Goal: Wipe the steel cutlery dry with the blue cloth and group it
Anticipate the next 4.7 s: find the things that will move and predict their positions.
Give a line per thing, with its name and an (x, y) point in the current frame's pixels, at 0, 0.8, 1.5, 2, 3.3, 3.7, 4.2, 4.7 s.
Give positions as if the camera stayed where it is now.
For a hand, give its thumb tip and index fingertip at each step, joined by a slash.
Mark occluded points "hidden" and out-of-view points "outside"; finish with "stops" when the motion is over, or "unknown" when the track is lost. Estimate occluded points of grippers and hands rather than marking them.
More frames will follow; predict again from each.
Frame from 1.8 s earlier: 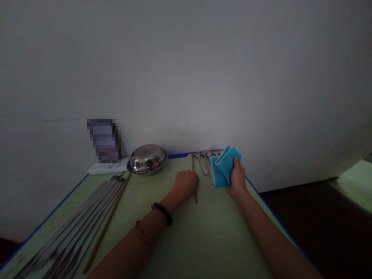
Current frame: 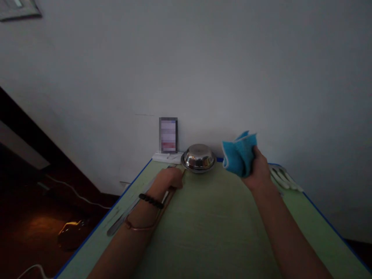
blue cloth: (239, 154) (229, 155) (233, 150) (241, 149) (239, 147) (237, 149) (245, 151) (236, 146)
wooden chopstick: hidden (187, 168) (212, 172) (231, 164) (231, 165) (228, 166) (230, 168) (229, 159)
right hand: (253, 146)/(243, 143) (239, 155)/(237, 147) (240, 145)/(236, 141) (249, 146)/(241, 146) (243, 147)/(237, 145) (241, 148)/(236, 146) (246, 148)/(244, 148) (249, 145)/(240, 140)

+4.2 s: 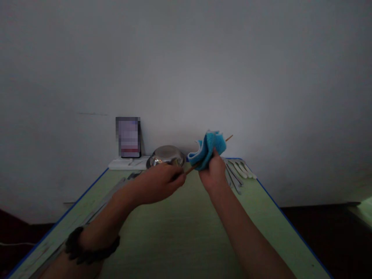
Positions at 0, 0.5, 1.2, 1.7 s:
blue cloth: (207, 150) (198, 146) (198, 149) (237, 145)
wooden chopstick: (192, 168) (191, 160) (192, 162) (201, 174)
left hand: (187, 177)/(181, 187) (187, 165)/(182, 179) (189, 167)/(188, 177) (184, 189)/(179, 200)
right hand: (208, 147)/(206, 147) (209, 144)/(201, 139) (213, 143)/(200, 140) (242, 140)/(237, 134)

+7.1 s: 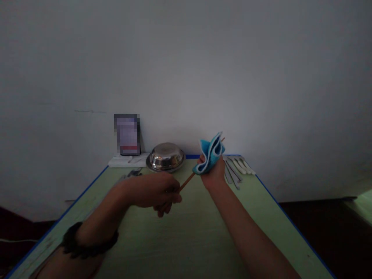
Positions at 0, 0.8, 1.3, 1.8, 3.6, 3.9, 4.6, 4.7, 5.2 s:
blue cloth: (210, 153) (220, 150) (226, 148) (226, 148) hidden hidden (236, 149) (246, 151) (247, 143)
wooden chopstick: (191, 177) (196, 176) (197, 175) (197, 178) (195, 169) (199, 175) (212, 185) (209, 185) (210, 179)
left hand: (183, 200)/(171, 211) (182, 203)/(177, 202) (179, 200)/(178, 203) (181, 206)/(175, 207) (192, 184)/(184, 192) (185, 196)/(178, 202) (202, 211)/(200, 213) (203, 211)/(199, 213) (215, 190)/(205, 198)
right hand: (221, 143)/(215, 154) (227, 140)/(224, 154) (230, 139)/(228, 152) (232, 139)/(229, 151) unknown

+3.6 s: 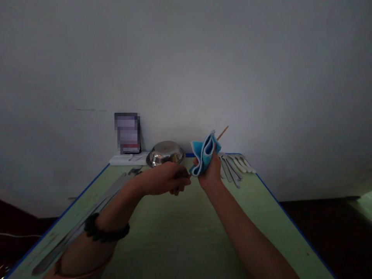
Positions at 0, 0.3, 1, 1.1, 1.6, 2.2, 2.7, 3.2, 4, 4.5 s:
blue cloth: hidden hidden (237, 148) (247, 150) (248, 141) (237, 144) (237, 144) (239, 144) (232, 146) (210, 159)
wooden chopstick: (195, 167) (199, 174) (213, 183) (210, 184) (211, 177) (213, 180) (213, 178) (218, 178) (219, 179) (217, 185)
left hand: (192, 183)/(184, 190) (185, 194)/(179, 200) (202, 209)/(200, 211) (203, 209)/(199, 211) (215, 189)/(205, 197) (217, 185)/(209, 194) (209, 171)/(203, 173) (216, 167)/(208, 160) (214, 166)/(210, 162) (182, 190)/(181, 191)

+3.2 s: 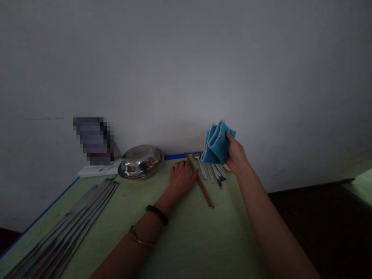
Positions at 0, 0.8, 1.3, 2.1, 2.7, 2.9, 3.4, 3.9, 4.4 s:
blue cloth: (217, 143) (211, 146) (185, 163) (156, 194) (154, 194) (152, 174) (159, 149) (164, 144) (197, 141)
wooden chopstick: (201, 181) (201, 182) (196, 190) stops
wooden chopstick: (198, 181) (199, 183) (194, 191) stops
steel table knife: (45, 236) (45, 236) (45, 236) (44, 233) (42, 230) (47, 185) (85, 185) (101, 169) (152, 166)
left hand: (197, 169)/(190, 162) (194, 168)/(192, 164) (154, 201)/(155, 202) unknown
right hand: (227, 131)/(219, 132) (220, 133)/(212, 136) (195, 150)/(185, 149) (164, 177)/(154, 178) (163, 176)/(152, 179) (169, 162)/(155, 160) (178, 141)/(161, 132) (185, 139)/(167, 131) (198, 133)/(195, 131)

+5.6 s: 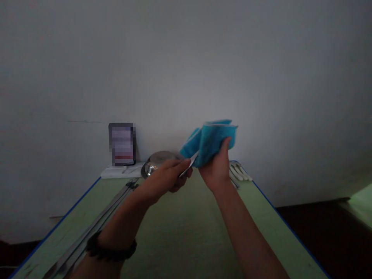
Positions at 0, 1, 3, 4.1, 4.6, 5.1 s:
blue cloth: (210, 142) (205, 148) (194, 151) (224, 150) (247, 151) (203, 157)
steel table knife: (193, 160) (198, 166) (188, 168) (198, 178) (211, 178) (194, 168)
left hand: (194, 163)/(189, 180) (200, 169)/(194, 188) (194, 170)/(185, 187) (190, 191)/(180, 203) (200, 191)/(189, 201) (196, 178)/(189, 186)
right hand: (232, 137)/(216, 132) (217, 145)/(208, 147) (207, 150)/(199, 153) (225, 144)/(223, 145) (251, 144)/(246, 154) (211, 148)/(202, 154)

